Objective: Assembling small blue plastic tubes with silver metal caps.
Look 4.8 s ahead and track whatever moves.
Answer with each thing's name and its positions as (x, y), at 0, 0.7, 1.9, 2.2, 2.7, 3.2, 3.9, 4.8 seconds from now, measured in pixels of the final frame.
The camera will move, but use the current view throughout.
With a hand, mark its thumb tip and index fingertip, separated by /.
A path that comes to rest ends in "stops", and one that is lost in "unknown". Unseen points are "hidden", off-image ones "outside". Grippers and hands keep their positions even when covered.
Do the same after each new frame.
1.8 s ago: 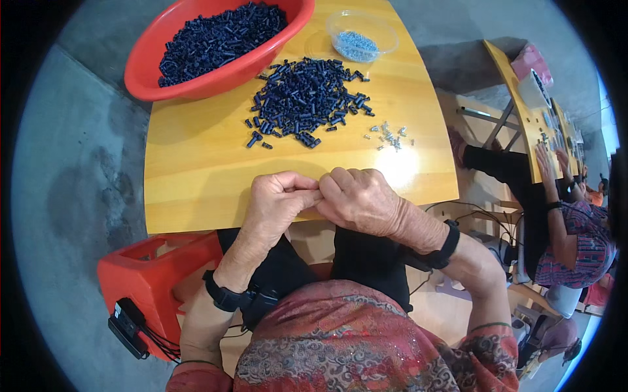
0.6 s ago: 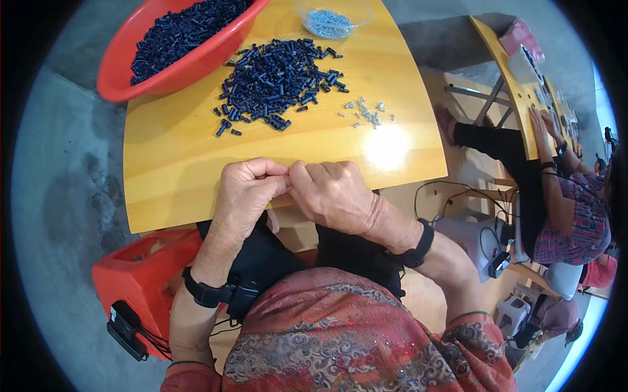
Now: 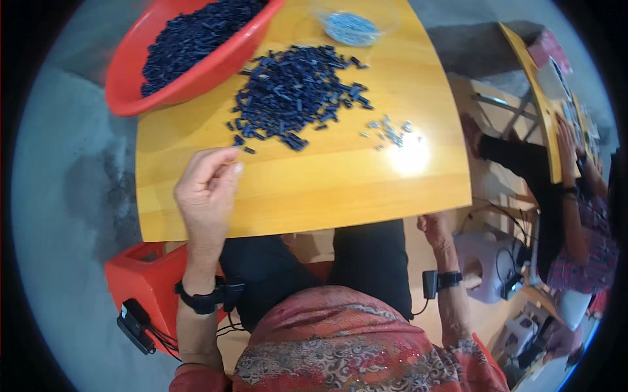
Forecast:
dark blue plastic tube: hidden hidden (246, 190) (245, 188) (288, 197) (300, 191) (314, 208) (321, 216)
left hand: (234, 165)/(233, 152) (249, 162)/(248, 150) (242, 194)/(240, 187) (244, 194)/(246, 184) (288, 205)/(287, 192) (299, 197)/(300, 183) (312, 212)/(313, 202) (318, 218)/(319, 216)
right hand: (425, 205)/(420, 205) (418, 202)/(414, 203) (304, 175)/(303, 165) (283, 159)/(282, 148) (383, 148)/(384, 138) (364, 138)/(366, 136) (320, 196)/(312, 178) (317, 206)/(308, 195)

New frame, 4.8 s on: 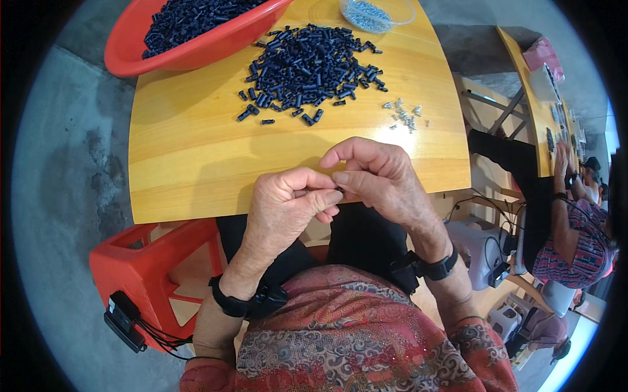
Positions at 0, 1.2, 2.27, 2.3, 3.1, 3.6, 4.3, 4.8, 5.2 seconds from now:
dark blue plastic tube: (339, 191) (328, 177) (324, 171) (324, 171) (322, 165) (323, 165) (322, 174) hidden hidden
left hand: (337, 192)/(337, 191) (321, 179)/(321, 173) (312, 168)/(321, 166) (312, 167)/(321, 165) (307, 163)/(324, 163) (313, 169)/(325, 166) (314, 173)/(326, 170) (318, 179)/(330, 178) (312, 174)/(324, 174)
right hand: (338, 180)/(328, 168) (343, 189)/(341, 170) (327, 178)/(331, 166) (326, 178)/(330, 166) (326, 173)/(328, 152) (325, 176)/(333, 156) (329, 180)/(334, 166) (327, 191)/(331, 177) (325, 185)/(328, 172)

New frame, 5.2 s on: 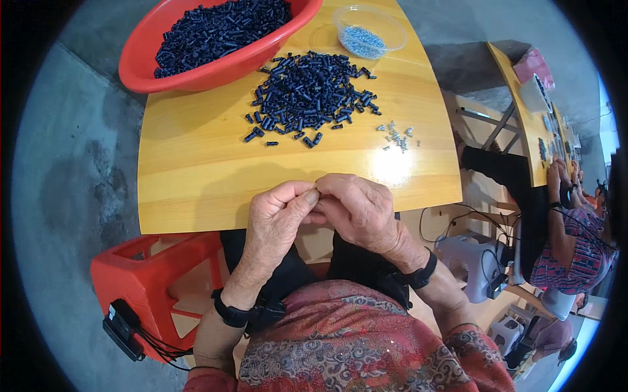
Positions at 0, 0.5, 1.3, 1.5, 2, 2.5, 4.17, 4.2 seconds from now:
dark blue plastic tube: hidden hidden (313, 186) (312, 186) (314, 190) (314, 191) (326, 196) (326, 197)
slim dark blue plastic tube: (298, 135) (298, 135) (298, 135) (298, 135) (298, 135) hidden (327, 187) (327, 187)
left hand: (312, 191)/(323, 191) (312, 191)/(324, 190) (306, 187)/(317, 184) (308, 188)/(318, 187) (309, 196)/(318, 190) (308, 194)/(317, 189) (322, 199)/(327, 195) (322, 200)/(327, 195)
right hand: (324, 201)/(327, 190) (325, 197)/(327, 186) (328, 193)/(324, 178) (341, 150)/(335, 137) (335, 130)/(329, 124) (304, 135)/(308, 134) (333, 180)/(332, 175) (332, 180)/(331, 174)

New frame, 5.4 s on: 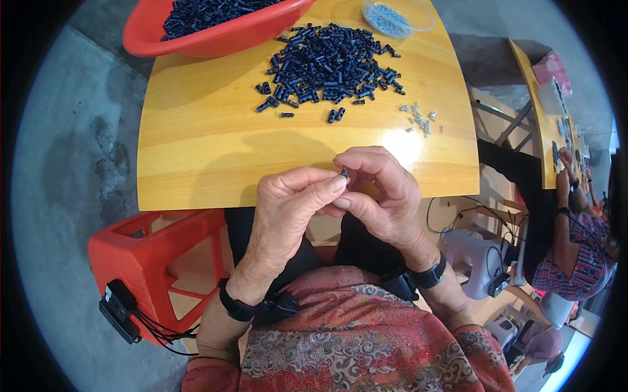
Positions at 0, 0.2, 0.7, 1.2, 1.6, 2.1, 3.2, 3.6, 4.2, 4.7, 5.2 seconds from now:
slim dark blue plastic tube: (286, 115) (286, 115) (286, 115) (286, 115) (286, 115) (286, 115) (286, 115) (286, 115) (286, 115) (286, 115) (331, 143)
left hand: (336, 181)/(342, 178) (336, 182)/(344, 182) (336, 178)/(344, 177) (337, 185)/(345, 189) (340, 192)/(345, 195) (341, 185)/(344, 190) (334, 172)/(336, 181) (375, 196)/(369, 202) (320, 131)/(323, 115) (274, 128)/(277, 110) (303, 137)/(301, 132)
right hand: (337, 201)/(346, 159) (337, 194)/(345, 161) (338, 192)/(346, 162) (343, 193)/(341, 171) (345, 197)/(344, 179) (344, 196)/(354, 160) (343, 197)/(352, 183) (378, 212)/(382, 179) (416, 172)/(412, 174) (400, 175)/(398, 177) (429, 244)/(415, 230)

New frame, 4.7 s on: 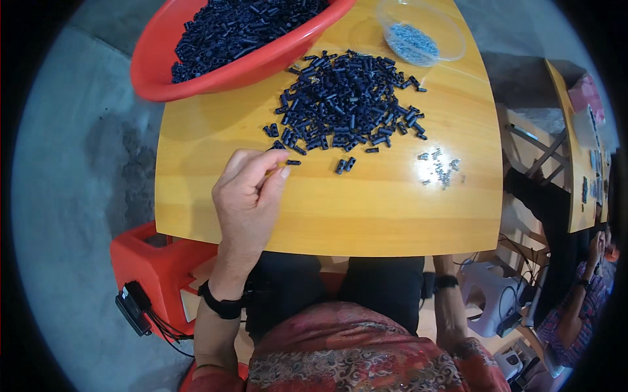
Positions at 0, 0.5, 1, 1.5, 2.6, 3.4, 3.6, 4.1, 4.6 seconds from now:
slim dark blue plastic tube: (292, 163) (336, 197) (378, 231) (379, 218) hidden (373, 171) stops
dark blue plastic tube: (341, 167) (341, 167) (341, 167) (341, 167) (335, 205) (342, 217) (343, 225) (350, 234) (355, 244)
small silver metal cap: (426, 182) (426, 182) (426, 182) (426, 182) (426, 182) (426, 182) (413, 195) (370, 234) hidden
left hand: (279, 172)/(281, 154) (307, 185)/(306, 179) (371, 239)/(373, 233) (331, 174)/(338, 154) (328, 202)/(335, 195) (340, 218)/(347, 208) (339, 224)/(344, 215) (341, 236)/(350, 221) (345, 244)/(350, 231)
right hand: (424, 205)/(422, 206) (426, 303)/(417, 285) (388, 228)/(366, 227) (385, 218)/(384, 219) (378, 208)/(382, 205) (441, 188)/(443, 176) (425, 185)/(428, 180) (374, 229)/(370, 226) (364, 234)/(366, 224)

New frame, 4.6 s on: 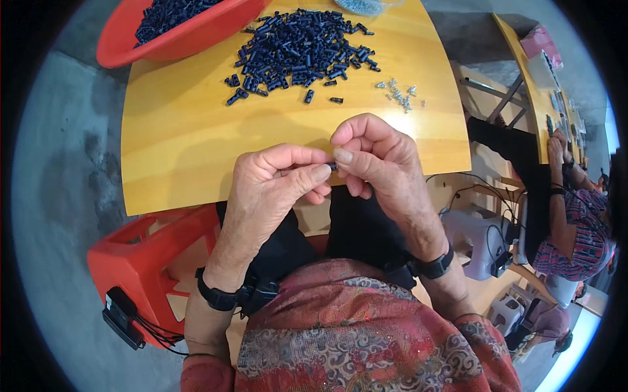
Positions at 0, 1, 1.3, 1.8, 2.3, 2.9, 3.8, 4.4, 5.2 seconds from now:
slim dark blue plastic tube: (337, 100) (337, 100) (337, 100) (337, 100) (337, 100) (337, 100) (337, 100) (337, 100) (338, 124)
dark blue plastic tube: (332, 167) (326, 165) (326, 165) (327, 164) hidden hidden hidden (304, 151) (307, 152)
right hand: (339, 151)/(339, 143) (331, 148)/(332, 136) (330, 149)/(333, 136) (336, 147)/(337, 131) (332, 151)/(332, 133) (326, 153)/(328, 138) (330, 164)/(324, 154) (357, 119)/(355, 108) (349, 125)/(349, 117)

